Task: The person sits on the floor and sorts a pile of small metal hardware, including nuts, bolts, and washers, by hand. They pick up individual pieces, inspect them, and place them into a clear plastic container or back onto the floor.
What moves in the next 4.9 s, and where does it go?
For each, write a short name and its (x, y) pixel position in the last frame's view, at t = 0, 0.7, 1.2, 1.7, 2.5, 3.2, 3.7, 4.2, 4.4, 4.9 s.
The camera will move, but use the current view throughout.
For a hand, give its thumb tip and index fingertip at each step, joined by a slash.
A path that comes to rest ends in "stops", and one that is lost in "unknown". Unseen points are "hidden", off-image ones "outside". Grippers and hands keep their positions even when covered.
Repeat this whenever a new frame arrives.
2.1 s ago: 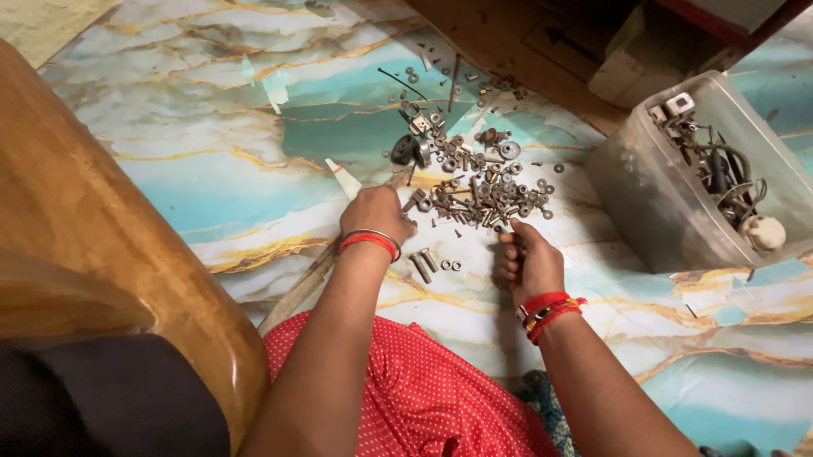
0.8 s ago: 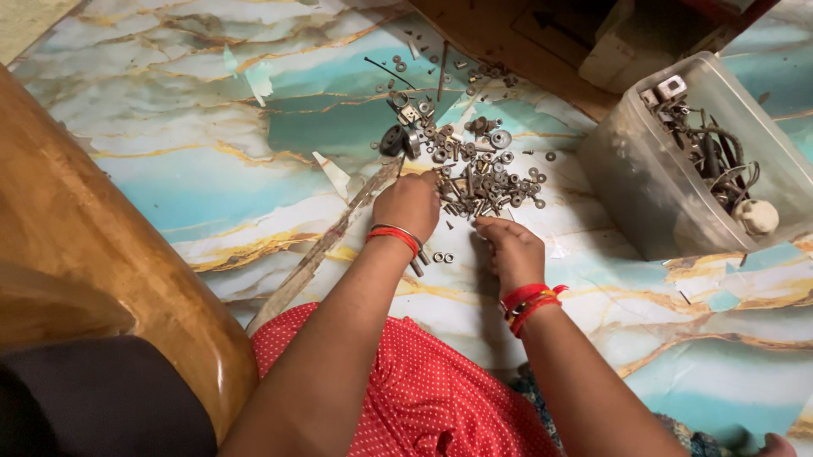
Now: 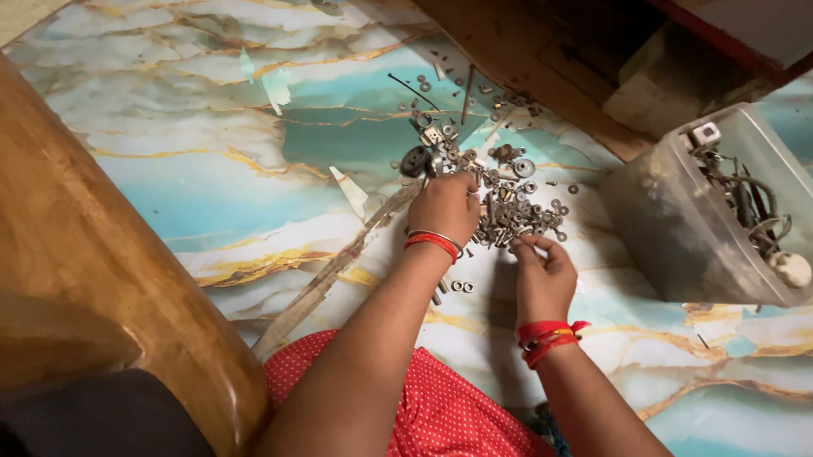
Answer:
large flat metal washer: hidden (480, 216) (479, 206) (482, 200) (587, 193) (730, 182) (763, 186) hidden hidden hidden
left hand: (472, 198)/(473, 193) (489, 219)/(480, 214) (493, 213)/(486, 208) (487, 169)/(505, 173) (531, 164)/(581, 198) (455, 125)/(498, 138) (455, 127)/(496, 143) (460, 130)/(489, 144) (476, 140)/(494, 150) (474, 200)/(491, 192)
right hand: (517, 241)/(519, 237) (523, 224)/(522, 223) (520, 223)/(520, 216) (553, 227)/(545, 228) (573, 242)/(541, 234) (806, 164)/(739, 139) (804, 169)/(780, 156) (765, 179)/(765, 159) (737, 216)/(741, 196) (518, 236)/(516, 216)

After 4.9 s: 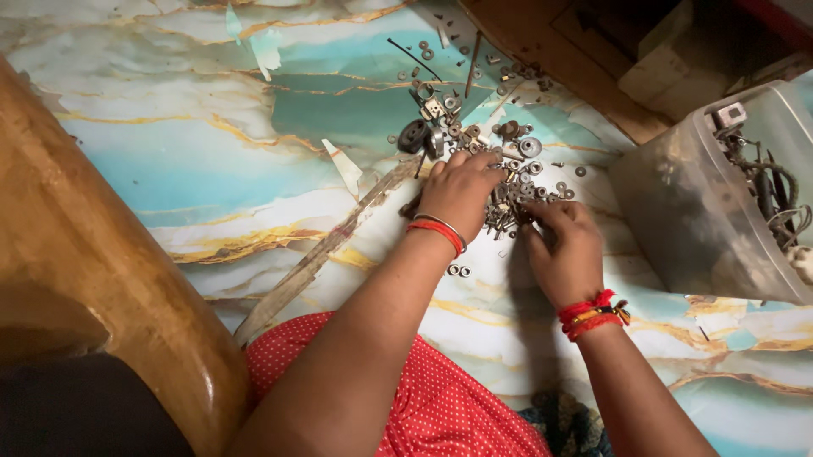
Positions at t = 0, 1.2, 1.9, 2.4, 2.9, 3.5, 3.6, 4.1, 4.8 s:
left hand: (483, 186)/(501, 178) (533, 196)/(539, 189) (500, 174)/(499, 162) (488, 206)/(503, 200) (481, 201)/(495, 200) (502, 212)/(500, 205) (502, 211)/(501, 204) (501, 203)/(502, 202) (504, 202)/(502, 201)
right hand: (528, 227)/(527, 205) (614, 213)/(599, 207) unknown

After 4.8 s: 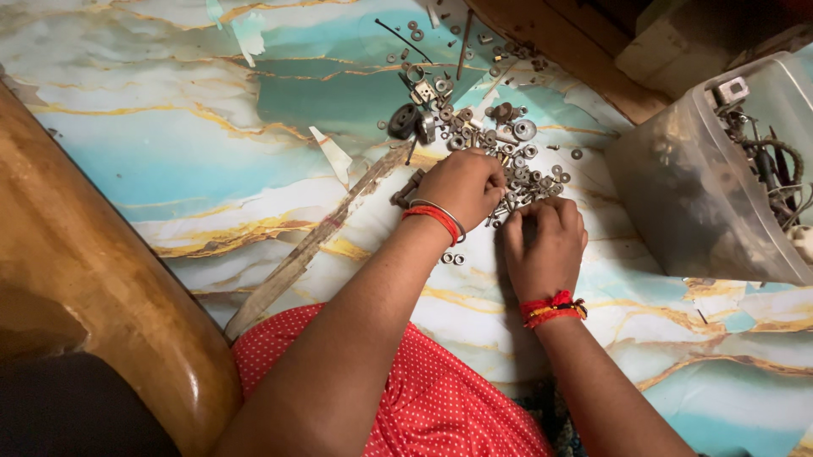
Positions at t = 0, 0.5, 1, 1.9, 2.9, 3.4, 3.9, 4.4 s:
handful of small washers and screws: hidden hidden hidden (564, 247) (554, 231) (552, 227) (549, 223) (547, 220)
left hand: (499, 190)/(497, 189) (500, 189)/(497, 188) (521, 155)/(513, 165) (488, 189)/(491, 193) (501, 184)/(500, 180) (502, 182)/(501, 178) (503, 182)/(501, 178) (524, 188)/(523, 187)
right hand: (513, 217)/(523, 213) (511, 220)/(524, 218) (536, 211)/(542, 203) (584, 236)/(576, 229) (571, 204)/(571, 205) (543, 207)/(551, 195) (550, 196)/(551, 186) (554, 209)/(549, 208)

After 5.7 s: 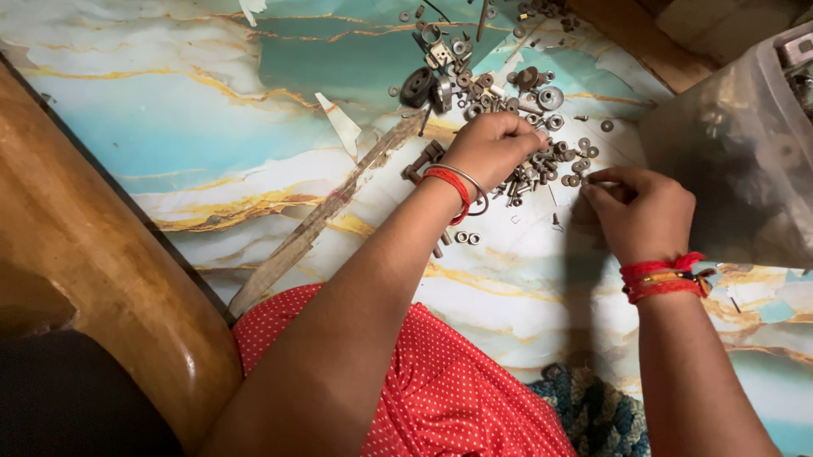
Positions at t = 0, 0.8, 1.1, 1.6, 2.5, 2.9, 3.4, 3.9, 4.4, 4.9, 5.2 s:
handful of small washers and screws: hidden hidden hidden hidden hidden (610, 185) (601, 201) (593, 218) (584, 234) (634, 214) outside
right hand: (591, 188)/(599, 180) (581, 169)/(592, 165) (596, 161)/(598, 166) (592, 173)/(591, 178) (582, 188)/(587, 187) (621, 173)/(613, 169) (574, 182)/(577, 179) (568, 223)/(577, 223) (627, 214)/(583, 205) (778, 176)/(657, 163) outside

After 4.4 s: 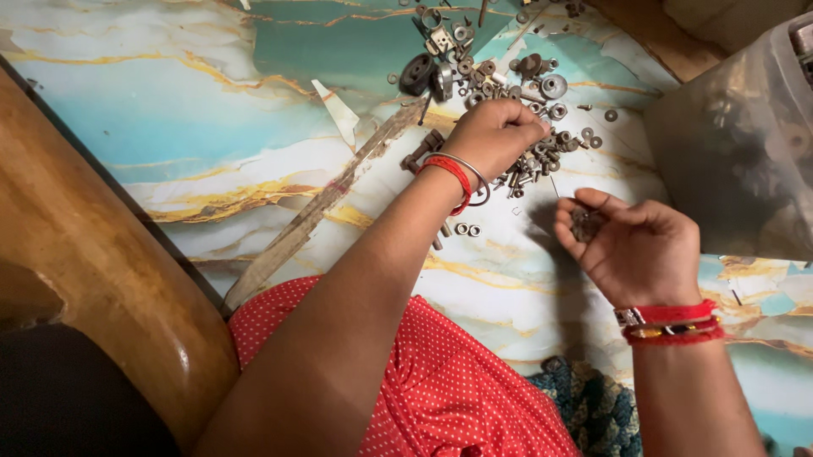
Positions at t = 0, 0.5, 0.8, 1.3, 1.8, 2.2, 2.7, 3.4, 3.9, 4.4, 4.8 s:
handful of small washers and screws: (584, 225) (637, 203) outside hidden hidden hidden hidden hidden hidden hidden hidden
left hand: (548, 129)/(541, 134) (553, 127)/(546, 140) (545, 131)/(541, 140) (548, 133)/(541, 140) (543, 124)/(540, 129) (532, 116)/(536, 116) (516, 94)/(530, 101) stops
right hand: (628, 205)/(584, 195) (786, 165)/(661, 151) outside outside outside (611, 152)/(616, 140) (630, 131)/(624, 130) (605, 128)/(599, 128) (618, 134)/(623, 119) (627, 100)/(621, 106) (582, 115)/(589, 105)

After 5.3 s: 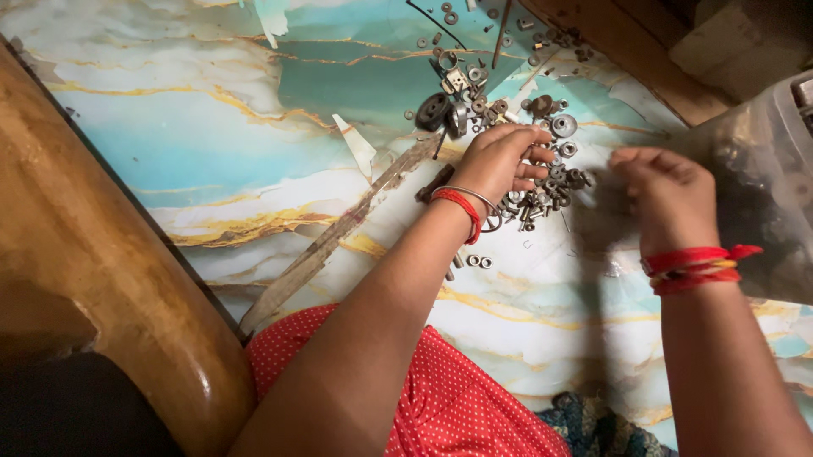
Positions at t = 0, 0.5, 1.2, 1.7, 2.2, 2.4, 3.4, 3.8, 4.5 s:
handful of small metal washers: hidden hidden hidden hidden (590, 237) (661, 240) hidden hidden hidden
right hand: (624, 160)/(618, 153) (635, 168)/(627, 172) (585, 192)/(588, 181) (582, 186)/(588, 187) (659, 214)/(596, 189) (770, 217)/(685, 182) (753, 237)/(781, 223) (584, 189)/(588, 176) (608, 188)/(600, 182)

